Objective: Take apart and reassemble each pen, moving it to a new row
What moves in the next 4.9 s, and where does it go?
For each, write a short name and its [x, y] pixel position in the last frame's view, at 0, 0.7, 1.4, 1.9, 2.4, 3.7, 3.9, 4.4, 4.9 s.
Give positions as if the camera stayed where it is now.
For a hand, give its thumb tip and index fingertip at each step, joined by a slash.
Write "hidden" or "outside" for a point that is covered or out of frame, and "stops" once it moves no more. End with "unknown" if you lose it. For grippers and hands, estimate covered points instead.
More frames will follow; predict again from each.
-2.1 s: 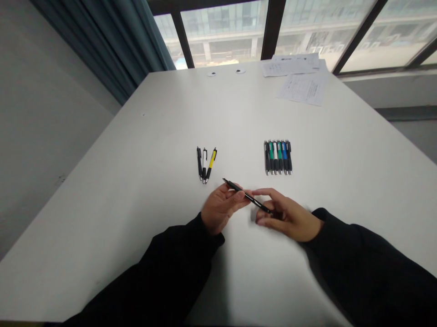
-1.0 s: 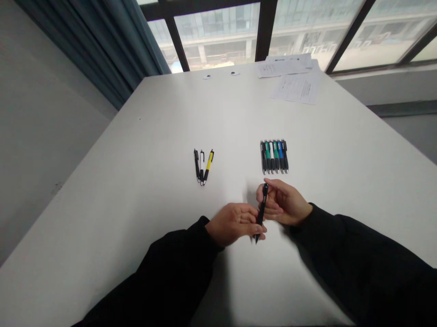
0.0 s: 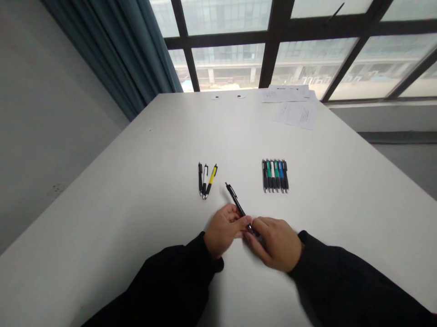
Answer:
black pen: [240, 208] [261, 177] stops
yellow pen with black grip: [212, 180] [212, 180] [212, 180] [212, 180] [211, 181] [248, 198] [248, 198] [248, 200] [249, 203]
left hand: [255, 217]/[245, 217] [250, 210]/[243, 214] [251, 212]/[244, 215] [250, 214]/[243, 213] [210, 194]/[208, 190] [221, 196]/[219, 194] [222, 197]/[220, 196] [222, 196]/[221, 198] [221, 198]/[223, 204]
right hand: [250, 234]/[253, 236] [263, 196]/[267, 203] [262, 194]/[266, 201] [261, 193]/[266, 202] [254, 202]/[263, 210] [276, 205]/[274, 200] [278, 204]/[276, 201] [278, 203]/[277, 205] [279, 202]/[279, 213]

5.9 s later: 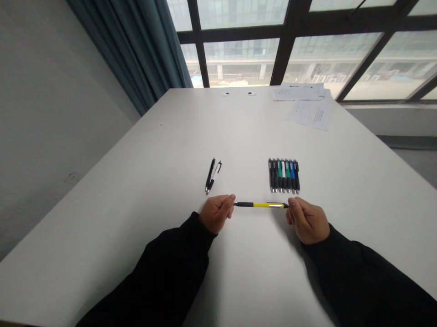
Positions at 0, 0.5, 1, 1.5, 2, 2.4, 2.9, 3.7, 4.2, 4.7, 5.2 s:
yellow pen with black grip: [261, 205] [263, 209] [261, 204] [231, 229] [232, 234] [230, 225] [231, 223] [233, 213] [231, 206] [228, 203] [227, 202]
silver pen tip cone: hidden hidden hidden hidden hidden [258, 223] [260, 224] [260, 219] [261, 215] [264, 216] [261, 208]
left hand: [233, 195]/[228, 218] [240, 200]/[235, 226] [261, 228]/[262, 232] [259, 230]/[256, 228] [259, 227]/[246, 239] [252, 216]/[243, 236] [253, 214]/[246, 237] [258, 219]/[255, 214] [254, 211]/[251, 211] [251, 207]/[244, 208] [252, 207]/[245, 207]
right hand: [290, 200]/[292, 221] [292, 198]/[294, 223] [283, 216]/[273, 239] [261, 226]/[266, 238] [258, 223]/[263, 242] [259, 226]/[259, 228] [258, 226]/[260, 223] [264, 225]/[262, 225] [265, 220]/[262, 221] [267, 220]/[269, 222] [265, 216]/[262, 211]

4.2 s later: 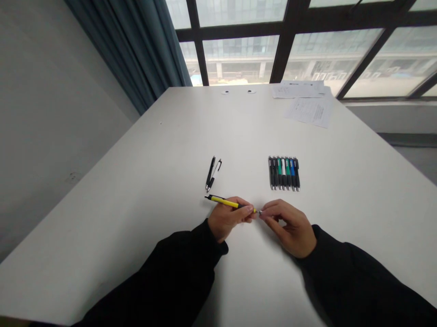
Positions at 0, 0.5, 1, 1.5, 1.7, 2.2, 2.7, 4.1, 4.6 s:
yellow pen with black grip: [231, 204] [228, 201] [227, 200] [226, 200] stops
silver pen tip cone: [261, 213] [265, 214] [262, 206] stops
thin ink refill: hidden [257, 212] [257, 211] [255, 209] [253, 204] [253, 204] [254, 205] [254, 205] [259, 207]
left hand: [254, 209]/[251, 209] [252, 205]/[245, 206] [252, 205]/[245, 205] [250, 204]/[244, 204] [245, 198]/[240, 200] stops
right hand: [266, 218]/[262, 219] [268, 218]/[269, 220] [265, 214]/[263, 209] [269, 215]/[267, 215] [271, 214]/[271, 215] [269, 211]/[267, 210] [268, 209]/[267, 209] [268, 208]/[268, 207] [273, 214]/[273, 214]

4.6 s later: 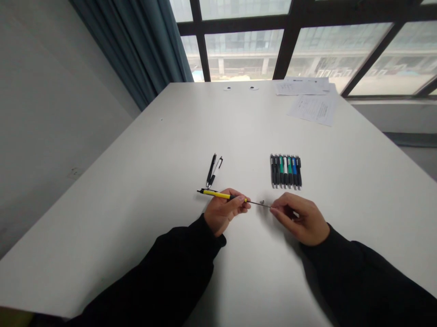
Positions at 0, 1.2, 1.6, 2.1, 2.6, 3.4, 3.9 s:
yellow pen with black grip: [224, 196] [221, 191] [242, 210] [262, 206] stops
left hand: [247, 197]/[242, 199] [244, 194]/[239, 195] [267, 218]/[268, 210] [253, 211]/[249, 205] [245, 207]/[252, 202] [244, 206]/[248, 205] [245, 208]/[247, 203]
right hand: [274, 212]/[274, 212] [275, 209]/[276, 210] [268, 218]/[266, 211] [285, 213]/[285, 209] stops

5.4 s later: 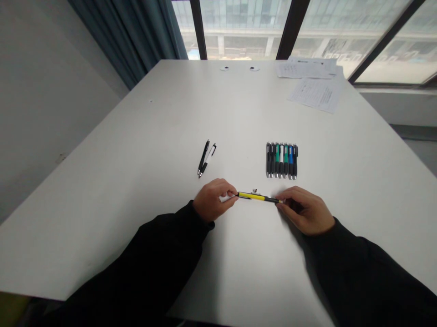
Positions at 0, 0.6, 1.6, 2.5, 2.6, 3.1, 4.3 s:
yellow pen with black grip: [257, 197] [257, 197] [257, 197] [254, 233] stops
thin ink refill: hidden hidden hidden [257, 195] [255, 196] [272, 191] [274, 209]
left hand: [235, 197]/[235, 196] [234, 197]/[233, 195] [231, 192]/[222, 199] [265, 228]/[262, 222] [265, 228]/[261, 222] [260, 227]/[261, 225] [267, 231]/[264, 227]
right hand: [281, 204]/[278, 201] [280, 204]/[277, 200] [281, 204]/[276, 199] [273, 202]/[267, 197] [269, 201]/[265, 198] [283, 198]/[282, 199] [274, 212]/[270, 208]

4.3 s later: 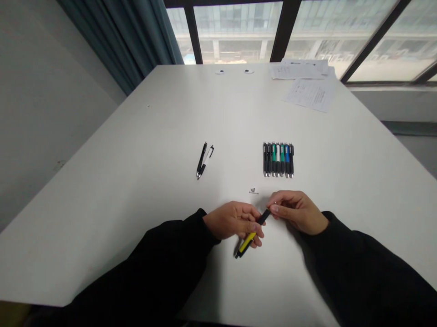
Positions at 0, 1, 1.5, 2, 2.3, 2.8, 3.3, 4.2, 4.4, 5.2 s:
silver pen tip cone: [253, 189] [253, 189] [253, 189] [253, 189] [253, 189] [253, 189] [253, 189] [269, 204] stops
small pen spring: [254, 193] [252, 195] [271, 205] [273, 205] [273, 206] [271, 207] hidden hidden hidden hidden
right hand: [271, 210]/[268, 206] [258, 198]/[257, 198] [276, 206]/[275, 205] [278, 201]/[275, 200] [278, 201]/[275, 201] [273, 207]/[270, 206] [273, 206]/[262, 200] [272, 203]/[263, 204] stops

